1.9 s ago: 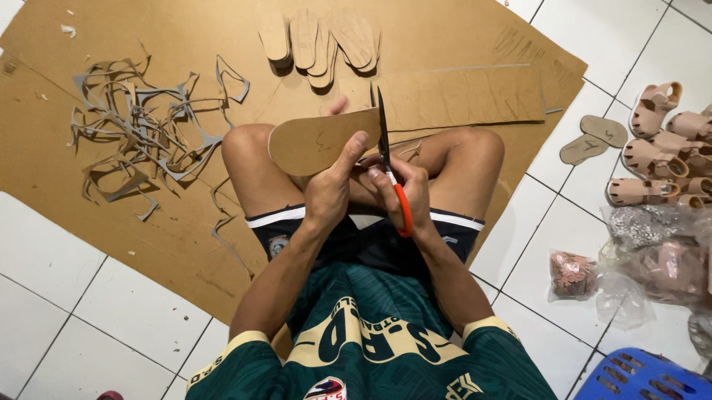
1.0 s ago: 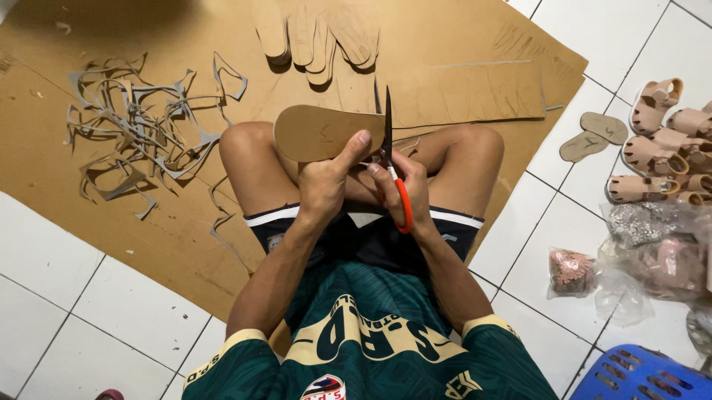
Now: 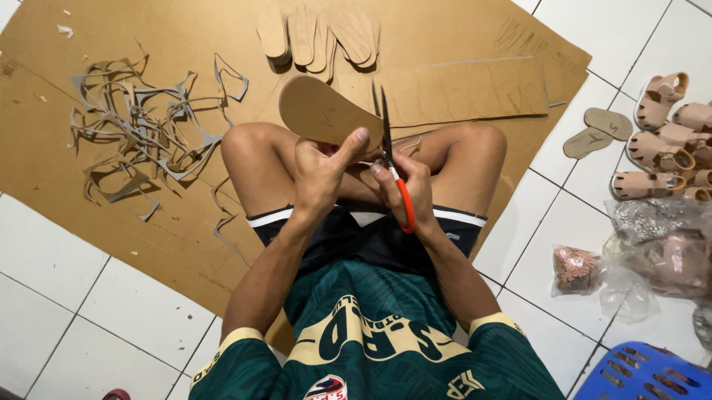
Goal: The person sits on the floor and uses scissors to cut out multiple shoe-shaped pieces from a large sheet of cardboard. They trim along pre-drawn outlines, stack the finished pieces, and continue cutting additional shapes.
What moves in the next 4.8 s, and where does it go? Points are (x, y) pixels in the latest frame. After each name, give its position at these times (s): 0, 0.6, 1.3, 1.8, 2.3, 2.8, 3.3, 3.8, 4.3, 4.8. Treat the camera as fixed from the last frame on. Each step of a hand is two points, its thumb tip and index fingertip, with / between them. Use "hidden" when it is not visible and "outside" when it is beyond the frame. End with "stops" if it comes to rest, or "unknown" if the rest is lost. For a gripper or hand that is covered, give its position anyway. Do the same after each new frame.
orange-handled scissors: (392, 163) (390, 166) (389, 168) (390, 170) (390, 172) (405, 161) (415, 155) (429, 157) (435, 162) (430, 157)
cardboard insole marked 3: (329, 114) (331, 114) (334, 105) (336, 99) (337, 98) (344, 152) (358, 176) (363, 151) (305, 42) (305, 42)
thin cardboard offcut strip: (403, 146) (403, 146) (403, 146) (403, 146) (403, 146) hidden hidden hidden (374, 153) (375, 160)
left hand: (365, 132)/(363, 129) (363, 138)/(364, 133) (359, 136)/(359, 135) (358, 135)/(358, 124) (357, 135)/(355, 125) (348, 134)/(347, 122) (359, 173)/(361, 172) (355, 168)/(353, 149) (284, 66)/(290, 70) (341, 113)/(330, 108)
right hand: (375, 165)/(371, 159) (372, 167)/(370, 169) (375, 173)/(369, 169) (375, 174)/(372, 176) (377, 175)/(378, 181) (390, 159)/(384, 166) (377, 168)/(382, 148) (399, 155)/(403, 140) (418, 159)/(417, 153) (418, 154)/(413, 156)

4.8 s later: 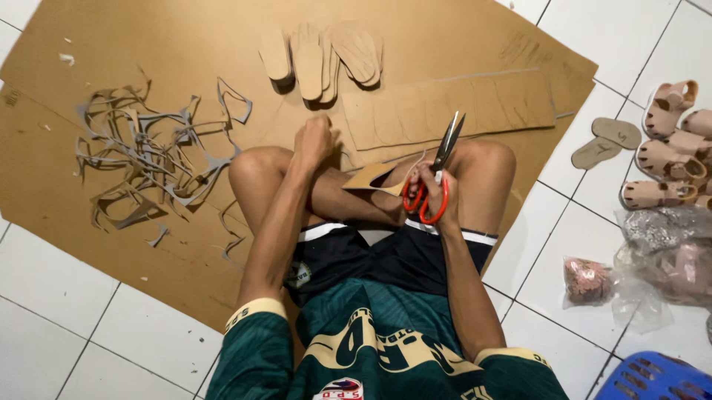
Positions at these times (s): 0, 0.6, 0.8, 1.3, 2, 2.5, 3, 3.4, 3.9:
orange-handled scissors: (436, 172) (425, 173) (439, 168) (389, 206) (390, 202) (392, 190) (387, 209) stops
cardboard piece with traced sole outline: (337, 131) (349, 140) (334, 127) (294, 122) (347, 146) (357, 149) stops
thin cardboard offcut strip: (380, 178) (389, 175) (386, 166) (410, 153) (410, 153) (410, 153) (405, 134) (415, 148) (415, 148)
left hand: (343, 125)/(332, 120) (346, 154)/(343, 143) (333, 137)/(334, 128) (304, 138)/(292, 124) (355, 155)/(348, 139) (321, 78)/(292, 79) (354, 102)/(336, 93) (324, 96)/(314, 79) (328, 87)/(319, 75)
right hand: (422, 165)/(418, 167) (404, 167)/(404, 168) (423, 160)/(422, 157) (375, 215)/(385, 197) (375, 209)/(382, 197) (379, 210)/(396, 178) (394, 162)/(395, 149) (304, 66)/(332, 77) (308, 59)/(341, 63)

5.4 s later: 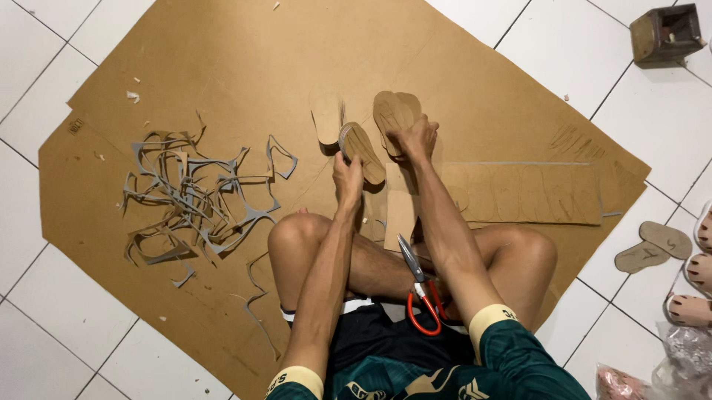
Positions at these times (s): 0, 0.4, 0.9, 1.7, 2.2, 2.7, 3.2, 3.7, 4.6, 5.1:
fanned stack of cardboard insoles: (362, 154) (362, 152) (361, 144) (395, 143) (390, 141) (349, 115) (332, 118) (357, 123) (345, 108) (328, 105)
left hand: (358, 143)/(342, 139) (360, 139)/(343, 131) (358, 133)/(346, 120) (388, 133)/(380, 105) (393, 150)/(380, 102) (360, 117)/(344, 112) (351, 122)/(342, 102) (380, 140)/(356, 67) (362, 115)/(340, 92) (336, 95)/(339, 123)
right hand: (377, 124)/(414, 113) (393, 122)/(405, 97) (403, 123)/(408, 105) (383, 143)/(392, 105) (381, 147)/(391, 92) (341, 111)/(352, 89) (316, 118)/(318, 108) (335, 144)/(357, 68) (342, 112)/(342, 89) (328, 96)/(329, 123)

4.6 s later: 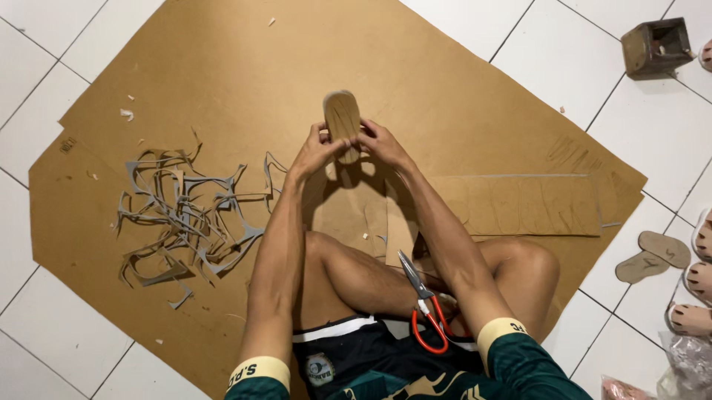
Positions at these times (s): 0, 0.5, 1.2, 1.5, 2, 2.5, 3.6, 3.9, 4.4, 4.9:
orange-handled scissors: (424, 300) (424, 300) (424, 300) (424, 300) (424, 300) (424, 300) (425, 292) (431, 290) (502, 267) (526, 288)
cardboard piece with traced sole outline: (398, 238) (398, 238) (398, 238) (398, 238) (398, 238) (398, 238) (399, 220) (399, 218) (383, 207) (479, 268)
fanned stack of cardboard insoles: (343, 124) (324, 122) (326, 121) (330, 116) (337, 126) (322, 128) (328, 123) stops
single cardboard insole: hidden hidden hidden hidden hidden hidden hidden hidden (419, 204) (442, 204)
left hand: (359, 131)/(337, 107) (332, 111)/(336, 138) (325, 103)/(336, 127) (348, 130)/(329, 97) (357, 142)/(326, 77) (327, 119)/(331, 138) (395, 211)/(371, 202) (391, 205)/(390, 195) (365, 191)/(364, 180) (431, 202)/(420, 171)
right hand: (339, 128)/(339, 105) (325, 112)/(326, 138) (328, 99)/(323, 124) (313, 137)/(317, 96) (317, 148)/(329, 89) (317, 126)/(325, 142) (418, 295)/(429, 271) (421, 293)/(436, 265) (471, 243)/(474, 242) (485, 267)/(491, 260)

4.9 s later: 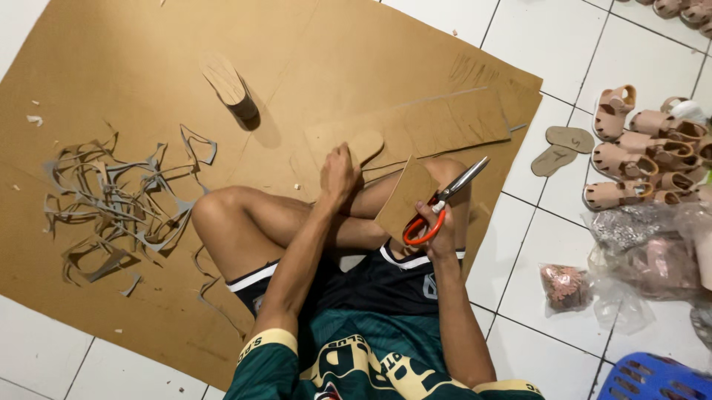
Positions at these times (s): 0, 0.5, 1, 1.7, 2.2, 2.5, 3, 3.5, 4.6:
orange-handled scissors: (441, 201) (405, 183) (410, 213) (365, 234) (360, 231) (364, 232) (370, 232) (375, 237) (384, 235)
cardboard piece with traced sole outline: (407, 200) (370, 196) (274, 130) (281, 130) (299, 148) (304, 151) (319, 161) (330, 175) (343, 188)
single cardboard insole: (362, 149) (285, 108) stops
thin cardboard offcut strip: (354, 169) (353, 161) (352, 153) (339, 145) (356, 187) (354, 191) (356, 195) (355, 206) (360, 216)
left hand: (362, 156)/(344, 128) (362, 195)/(362, 183) (282, 140)/(272, 124) (296, 145)/(290, 128) (317, 170)/(312, 148) (322, 174)/(316, 152) (330, 172)/(321, 147) (339, 188)/(330, 165) (344, 187)/(336, 168)
right hand: (419, 201)/(425, 194) (388, 188)/(396, 176) (405, 212)/(403, 188) (359, 233)/(360, 224) (358, 229)/(352, 216) (360, 229)/(356, 224) (364, 230)/(359, 227) (367, 231)/(362, 234) (372, 227)/(367, 232)

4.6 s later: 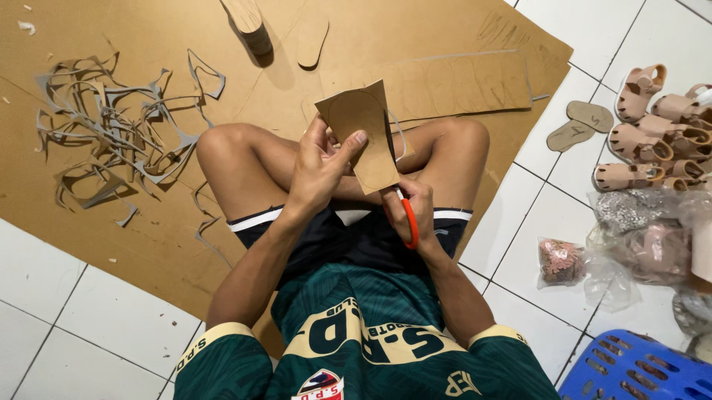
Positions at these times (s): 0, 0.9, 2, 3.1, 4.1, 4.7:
orange-handled scissors: (400, 187) (394, 178) (391, 174) (395, 169) stops
cardboard piece with traced sole outline: (363, 134) (361, 144) (363, 157) (365, 166) (359, 163) (351, 167)
thin cardboard offcut strip: (400, 139) (444, 135) (405, 159) (413, 156) hidden hidden
left hand: (362, 136)/(355, 117) (362, 137)/(355, 117) (362, 135)/(361, 121) (371, 141)/(373, 128) (366, 129)/(366, 122) (365, 137)/(365, 131)
right hand: (383, 184)/(377, 190) (383, 181)/(374, 168) (374, 178)/(372, 164) (387, 170)/(378, 159) (381, 165)/(378, 163) (379, 172)/(377, 174)

